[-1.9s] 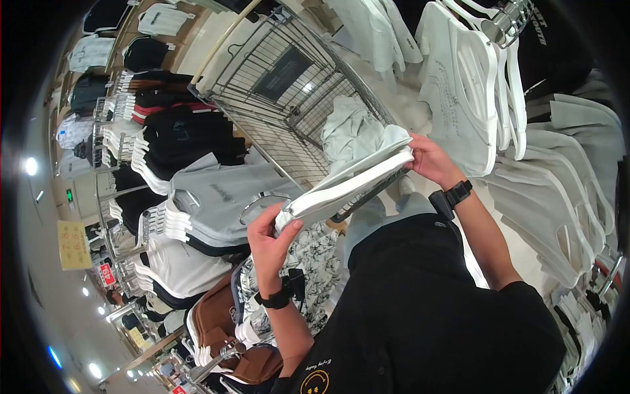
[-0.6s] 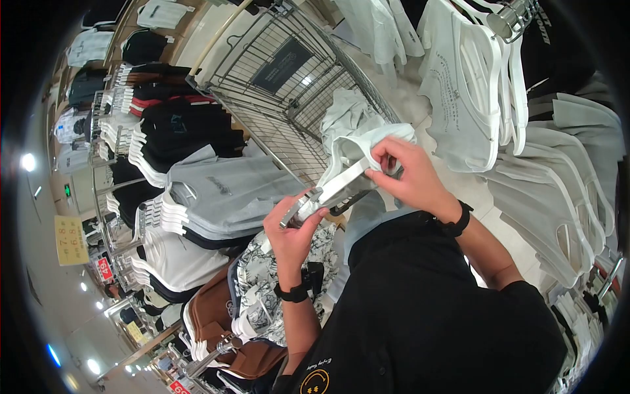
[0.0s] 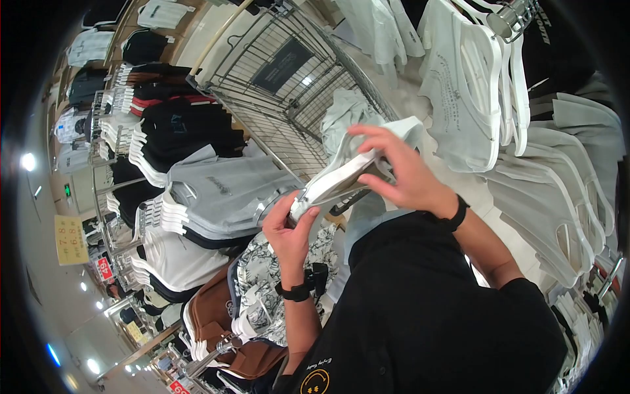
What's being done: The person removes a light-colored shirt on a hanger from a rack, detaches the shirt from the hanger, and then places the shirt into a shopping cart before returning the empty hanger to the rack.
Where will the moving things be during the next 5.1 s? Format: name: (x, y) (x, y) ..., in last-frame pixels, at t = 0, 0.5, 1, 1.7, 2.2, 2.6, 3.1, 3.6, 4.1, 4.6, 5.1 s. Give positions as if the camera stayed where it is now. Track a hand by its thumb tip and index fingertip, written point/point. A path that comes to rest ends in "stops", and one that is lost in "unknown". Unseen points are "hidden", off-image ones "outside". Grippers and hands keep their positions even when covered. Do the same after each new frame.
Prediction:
pale green T-shirt: (356, 158) (351, 172) (396, 144) (337, 189) (342, 191) (346, 188) (350, 185) (368, 170) (378, 159) (357, 163) (321, 145)
white plastic hanger: (340, 177) (333, 185) (347, 186) (358, 151) (350, 165) (353, 159) (322, 146) (302, 153) (295, 159) (274, 160) (205, 180)
left hand: (318, 210)/(302, 192) (303, 223)/(288, 204) (339, 210)/(322, 194) (296, 213)/(283, 205) (308, 210)/(300, 203) (307, 211)/(298, 209) (293, 205)/(285, 205) (280, 211)/(275, 209) (282, 215)/(276, 212) (270, 214)/(266, 214) (237, 226)/(232, 219)
right hand: (367, 174)/(370, 147) (393, 167)/(399, 139) (349, 201)/(362, 174) (379, 159)/(384, 137) (368, 173)/(377, 150) (366, 171)/(377, 148) (405, 137)/(417, 123) (412, 133)/(423, 126) (429, 97)/(440, 106) (406, 152)/(408, 133) (429, 102)/(430, 97)

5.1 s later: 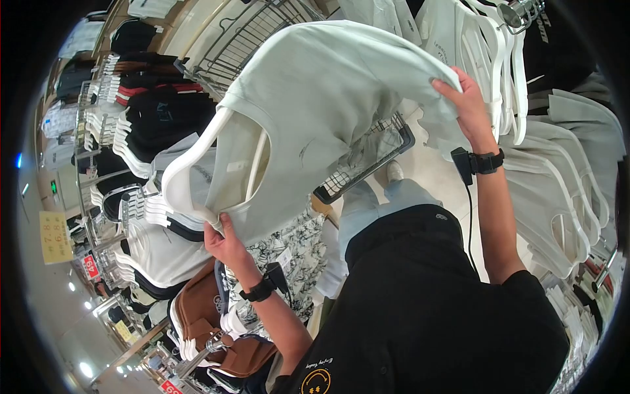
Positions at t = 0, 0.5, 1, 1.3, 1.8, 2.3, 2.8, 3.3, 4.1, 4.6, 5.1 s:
pale green T-shirt: (320, 123) (313, 126) (311, 124) (313, 158) (285, 255) (276, 232) (238, 194) (289, 147) (312, 163) (302, 220) (499, 271)
white plastic hanger: (192, 163) (201, 164) (197, 166) (220, 137) (279, 113) (318, 45) hidden hidden hidden hidden hidden
left hand: (225, 213)/(220, 206) (237, 212)/(235, 208) (233, 216)/(231, 210) (225, 215)/(221, 214) (235, 244)/(228, 234) (234, 234)/(235, 223) (186, 205)/(188, 200) (216, 189)/(232, 176) (203, 209)/(196, 196) (268, 178)/(250, 155) (325, 151)/(318, 140)
right hand: (433, 85)/(433, 80) (448, 86)/(437, 79) (453, 88)/(447, 82) (433, 118)/(438, 101) (353, 196)/(367, 176) (401, 161)/(416, 151) unknown

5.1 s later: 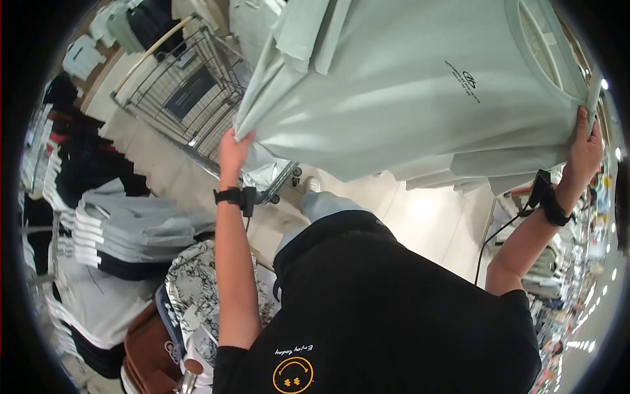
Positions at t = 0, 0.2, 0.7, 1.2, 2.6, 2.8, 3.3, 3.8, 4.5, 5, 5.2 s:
pale green T-shirt: (418, 94) (449, 105) (463, 157) (452, 143) (422, 31) (402, 19) (394, 18) (390, 38) (405, 24) stops
white plastic hanger: (592, 94) (606, 125) (546, 125) (488, 72) outside outside outside stops
left hand: (254, 133)/(245, 130) (297, 161)/(289, 154) (306, 201)/(302, 203) (298, 193)/(298, 198) (303, 144)/(306, 150) (307, 143)/(310, 150) (304, 156)/(308, 163) (306, 153)/(308, 161) (317, 152)/(316, 159) (304, 184)/(306, 190) (301, 188)/(303, 194)
right hand: (583, 107)/(581, 107) (594, 149)/(597, 151) (556, 201)/(556, 208) (504, 126)/(514, 137) (458, 17)/(465, 24) (442, 4)/(450, 9) (424, 28)/(426, 32) (402, 83)/(402, 85) (388, 52)/(383, 55) (378, 48)/(374, 47) (394, 49)/(391, 50)

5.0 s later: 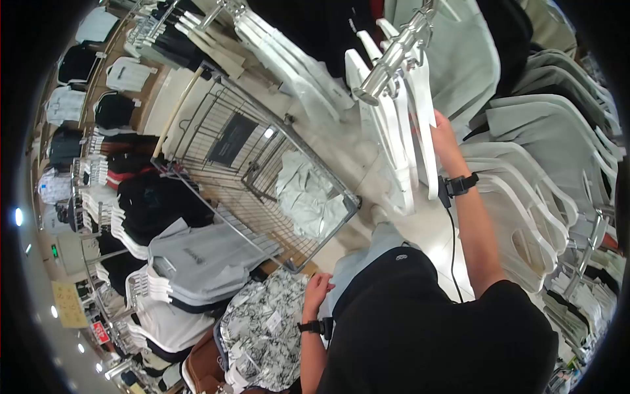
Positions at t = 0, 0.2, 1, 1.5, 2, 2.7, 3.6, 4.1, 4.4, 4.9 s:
white plastic hanger: (421, 98) (443, 96) (439, 278) (394, 295) (325, 281) (302, 215) (281, 208) (293, 229) (349, 260) (347, 290)
pale green T-shirt: (308, 195) (308, 195) (308, 195) (308, 195) (308, 195) (308, 195) (299, 195) (274, 218) (275, 238) (299, 268)
left hand: (329, 274)/(333, 276) (327, 275)/(331, 277) (329, 301)/(331, 302) (317, 295)/(321, 295) (323, 278)/(326, 280) (297, 230)/(299, 232) (295, 207)/(294, 209) (239, 224)/(244, 217) (223, 246)/(232, 237) (251, 286)/(263, 285)
right hand: (420, 118)/(414, 113) (440, 126)/(436, 127) (453, 277)/(454, 268) (419, 282)/(424, 281) (387, 283)/(401, 276) (341, 225)/(356, 222) (319, 226)/(331, 225) (338, 235)/(348, 229) (373, 257)/(382, 251) (352, 271)/(362, 260)

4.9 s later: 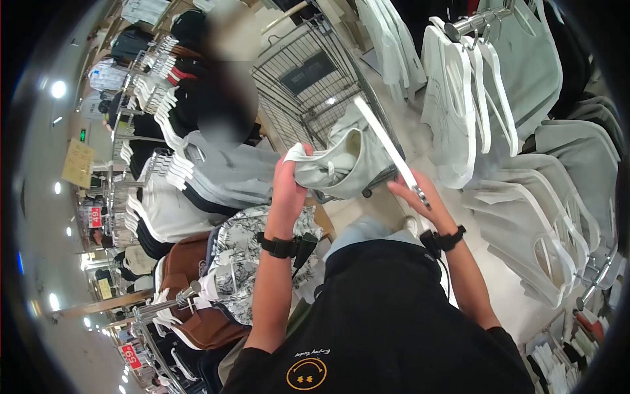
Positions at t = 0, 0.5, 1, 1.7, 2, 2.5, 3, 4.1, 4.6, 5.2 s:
white plastic hanger: (399, 163) (359, 145) (278, 29) (346, 106) (324, 105) (296, 130) (352, 106) (312, 137) (310, 141) (319, 138)
pale green T-shirt: (345, 163) (311, 168) (279, 122) (315, 125) (309, 135) (283, 122) (317, 128) (313, 134) (312, 123) (305, 123)
left hand: (296, 148)/(308, 152) (252, 178)/(256, 174) (220, 117)/(223, 110) (268, 139)/(270, 134) (256, 146)/(259, 142) (225, 126)/(236, 118) (264, 131)/(269, 124) (257, 134)/(263, 131) (297, 138)/(290, 113) (305, 149)/(303, 126)
right hand: (392, 188)/(403, 186) (356, 167)/(360, 163) (289, 66)/(291, 57) (352, 128)/(359, 121) (325, 130)/(332, 127) (307, 154)/(311, 141) (349, 121)/(353, 119) (319, 147)/(322, 145) (306, 155)/(313, 147) (309, 145)/(313, 145)

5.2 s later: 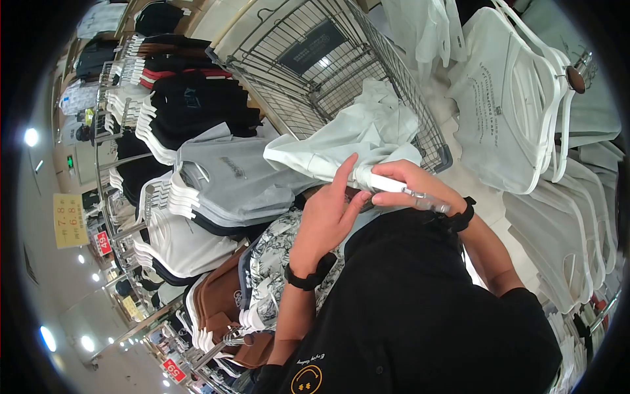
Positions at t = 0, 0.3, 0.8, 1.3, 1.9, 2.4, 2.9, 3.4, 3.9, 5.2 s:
white plastic hanger: (386, 184) (394, 179) (393, 182) (369, 167) (350, 187) (348, 163) (360, 164) (357, 165) (367, 171) (345, 190)
pale green T-shirt: (349, 146) (358, 147) (358, 152) (365, 147) (364, 155) (353, 170) (384, 151) (374, 158) (377, 172) (363, 173)
left hand: (364, 196)/(354, 159) (337, 185)/(329, 158) (372, 199)/(370, 178) (348, 191)/(340, 169) (322, 206)/(315, 187) (294, 182)/(294, 172) (341, 181)/(336, 168) (333, 193)/(323, 179) (345, 194)/(331, 182) (338, 205)/(325, 190)
right hand: (377, 201)/(375, 192) (386, 193)/(384, 193) (387, 197)/(391, 202) (403, 176)/(408, 164) (414, 186)/(397, 156) (435, 144)/(436, 136) (396, 174)/(402, 165) (413, 150)/(409, 123) (430, 143)/(427, 134) (389, 184)/(391, 179)

